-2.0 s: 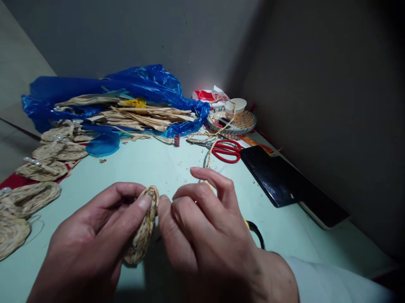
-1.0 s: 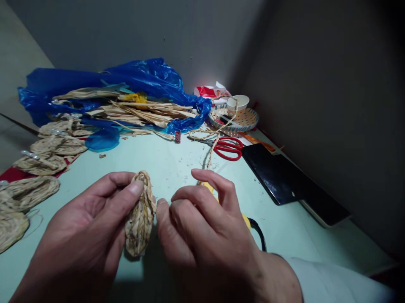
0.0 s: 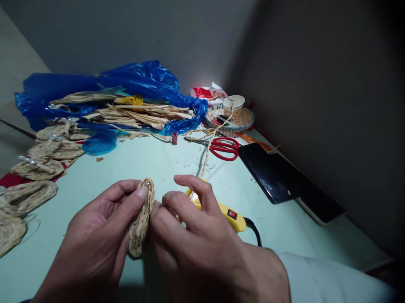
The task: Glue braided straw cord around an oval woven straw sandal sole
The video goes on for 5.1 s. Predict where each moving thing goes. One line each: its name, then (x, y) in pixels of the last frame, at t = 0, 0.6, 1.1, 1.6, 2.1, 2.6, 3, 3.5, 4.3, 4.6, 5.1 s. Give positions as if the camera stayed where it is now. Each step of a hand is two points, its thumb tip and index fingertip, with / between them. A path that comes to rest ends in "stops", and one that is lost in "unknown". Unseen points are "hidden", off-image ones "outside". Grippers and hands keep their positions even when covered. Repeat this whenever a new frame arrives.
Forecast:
oval woven straw sole: (141, 219) (144, 215) (147, 215) (149, 221) (150, 202) (176, 176) (163, 201) (164, 203) (170, 185) (177, 177) (170, 179)
braided straw cord: (204, 168) (208, 151) (207, 146) (210, 152) (212, 155) (229, 138) (218, 153) (215, 155) (226, 147) (229, 143) (228, 144)
left hand: (159, 194)/(144, 183) (159, 198)/(144, 190) (152, 189)/(140, 193) (155, 190)/(146, 191) (154, 181)/(142, 180) (111, 154)/(113, 152) (159, 207)/(173, 187) (157, 202)/(174, 197) (154, 192)/(140, 144) (107, 155)/(103, 147) (150, 173)/(148, 192)
right hand: (158, 220)/(145, 237) (167, 211)/(161, 213) (172, 207)/(160, 205) (170, 212)/(164, 213) (152, 233)/(154, 206) (183, 192)/(177, 180) (173, 220)/(163, 198) (173, 221)/(164, 203) (178, 201)/(170, 184) (182, 191)/(176, 174) (181, 193)/(174, 173)

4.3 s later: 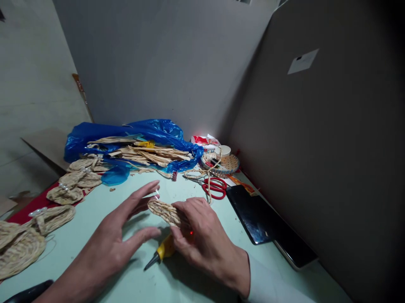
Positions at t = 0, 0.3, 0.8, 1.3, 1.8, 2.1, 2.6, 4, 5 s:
oval woven straw sole: (169, 215) (175, 209) (170, 211) (172, 212) (171, 212) (167, 214) (153, 223) (158, 230) hidden
braided straw cord: (209, 190) (211, 188) (210, 189) (202, 187) (207, 189) (208, 189) (201, 194) (211, 187) (213, 181)
left hand: (158, 220)/(154, 183) (131, 189)/(127, 182) (156, 205)/(150, 221) (168, 214)/(171, 215) (158, 211)/(144, 230) (154, 216)/(161, 201) (155, 216)/(157, 202) (163, 219)/(161, 204) unknown
right hand: (173, 228)/(169, 215) (177, 221)/(174, 208) (176, 222)/(173, 206) (176, 222)/(173, 204) (173, 224)/(171, 208) (170, 227)/(168, 213) (158, 248)/(160, 219) (182, 222)/(171, 221) (191, 198)/(197, 208)

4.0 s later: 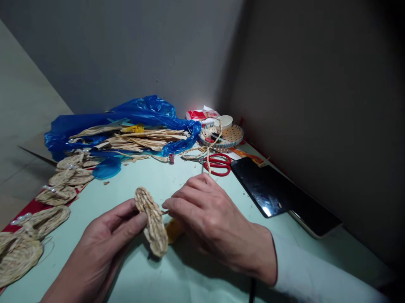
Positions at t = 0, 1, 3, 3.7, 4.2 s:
oval woven straw sole: (152, 221) hidden (142, 215) (141, 224) (141, 244)
braided straw cord: (208, 165) (207, 157) (190, 181) (195, 186) (176, 187)
right hand: (176, 211)/(165, 211) (181, 183)/(190, 193) (159, 228)/(162, 238) (161, 234)/(166, 243) (155, 208)/(155, 211)

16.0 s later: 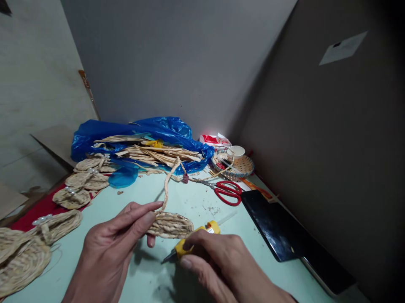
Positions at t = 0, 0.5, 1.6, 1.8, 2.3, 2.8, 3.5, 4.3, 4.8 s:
oval woven straw sole: (167, 226) (176, 235) (180, 245) (179, 247) (179, 253) (180, 257) (182, 259) (185, 268) (187, 268)
braided straw cord: (171, 173) (176, 181) (188, 188) (189, 189) (194, 193) (199, 197) (202, 199) (213, 207) (205, 201)
yellow hot glue gun: (197, 240) (208, 236) stops
left hand: (161, 211)/(157, 203) (161, 225)/(164, 217) (169, 241)/(180, 233) (171, 242)/(180, 236) (175, 245)/(188, 240) (167, 254)/(187, 240) (170, 256)/(191, 246) (172, 263)/(196, 249) unknown
right hand: (185, 253)/(184, 264) (183, 240)/(174, 261) (186, 253)/(201, 281) (183, 254)/(199, 286) (183, 263)/(197, 287) (186, 265)/(204, 290) (187, 271)/(208, 295) (189, 288)/outside (190, 289)/(222, 302)

